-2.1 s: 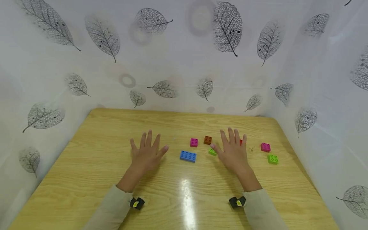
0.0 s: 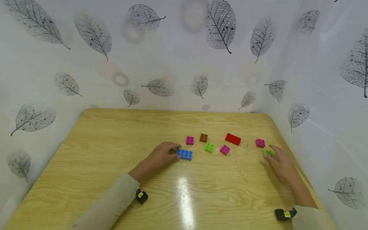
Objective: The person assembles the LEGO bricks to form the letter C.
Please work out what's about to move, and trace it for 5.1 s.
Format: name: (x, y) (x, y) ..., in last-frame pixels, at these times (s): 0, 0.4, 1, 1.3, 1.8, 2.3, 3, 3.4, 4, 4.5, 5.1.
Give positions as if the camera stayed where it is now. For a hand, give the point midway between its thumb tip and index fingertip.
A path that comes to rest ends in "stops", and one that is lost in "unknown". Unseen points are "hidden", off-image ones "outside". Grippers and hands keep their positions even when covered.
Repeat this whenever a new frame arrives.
blue 2x4 LEGO brick: (185, 155) (185, 154) (185, 156) (185, 157) (186, 160) (187, 163) (187, 170) (190, 173) (195, 174) stops
lime green 2x2 LEGO brick: (268, 153) (268, 154) (266, 155) (263, 157) (253, 161) (241, 164) (225, 168) (219, 171) (212, 173) (210, 173) (209, 173)
left hand: (181, 152) (181, 153) (181, 155) (181, 156) (182, 160) (183, 163) (184, 170) (186, 173) (191, 175) stops
right hand: (267, 149) (268, 154) (265, 156) (261, 157) (251, 161) (240, 164) (224, 169) (217, 171) (210, 173) (208, 173) (207, 173)

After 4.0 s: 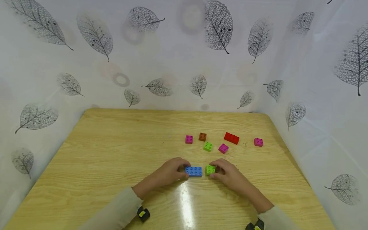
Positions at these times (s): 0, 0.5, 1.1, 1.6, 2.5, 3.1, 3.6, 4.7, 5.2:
left hand: (190, 172) (192, 172) (193, 172) (193, 172) (193, 172) (193, 172) (194, 167) (186, 137) (189, 138)

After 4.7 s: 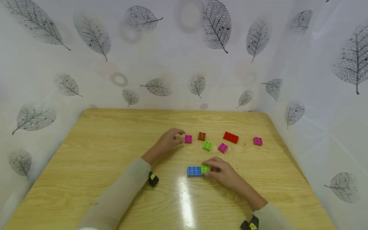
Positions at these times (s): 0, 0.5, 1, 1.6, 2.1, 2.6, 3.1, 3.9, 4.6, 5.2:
magenta 2x2 LEGO brick: (188, 139) (188, 139) (188, 140) (185, 146) (185, 157) (186, 164) (189, 166) stops
left hand: (185, 137) (188, 138) (188, 139) (186, 146) (186, 158) (188, 165) (191, 167) (191, 168) (192, 168) (195, 154)

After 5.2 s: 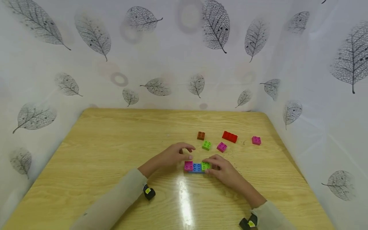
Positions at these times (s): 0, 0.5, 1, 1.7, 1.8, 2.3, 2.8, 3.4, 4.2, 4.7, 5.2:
lime green 2x2 LEGO brick: (206, 146) (206, 146) (207, 145) (207, 147) (206, 147) (203, 146) (195, 149) (187, 157) (188, 162) stops
left hand: (194, 153) (201, 145) (206, 143) (207, 146) (207, 146) (204, 146) (196, 150) (188, 158) (191, 164) stops

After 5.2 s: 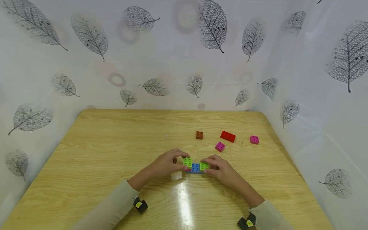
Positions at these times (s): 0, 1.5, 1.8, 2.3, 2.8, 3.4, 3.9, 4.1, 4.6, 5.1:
magenta 2x2 LEGO brick: (220, 147) (220, 147) (221, 147) (220, 147) (219, 147) (213, 147) (202, 146) (197, 147) (190, 151) (188, 158)
left hand: (189, 163) (217, 144) (221, 146) (221, 146) (220, 148) (213, 147) (203, 146) (199, 147) (192, 152) (190, 160)

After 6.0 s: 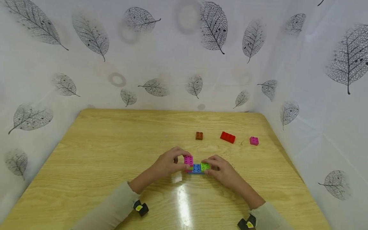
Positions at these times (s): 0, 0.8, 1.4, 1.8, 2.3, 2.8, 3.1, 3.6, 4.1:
brown 2x2 LEGO brick: (199, 135) (199, 135) (199, 135) (199, 135) (199, 136) (200, 136) (199, 137) (197, 139) (192, 145)
left hand: (191, 162) (191, 161) (192, 139) (198, 134) (201, 135) (201, 135) (201, 136) (199, 139) (194, 146)

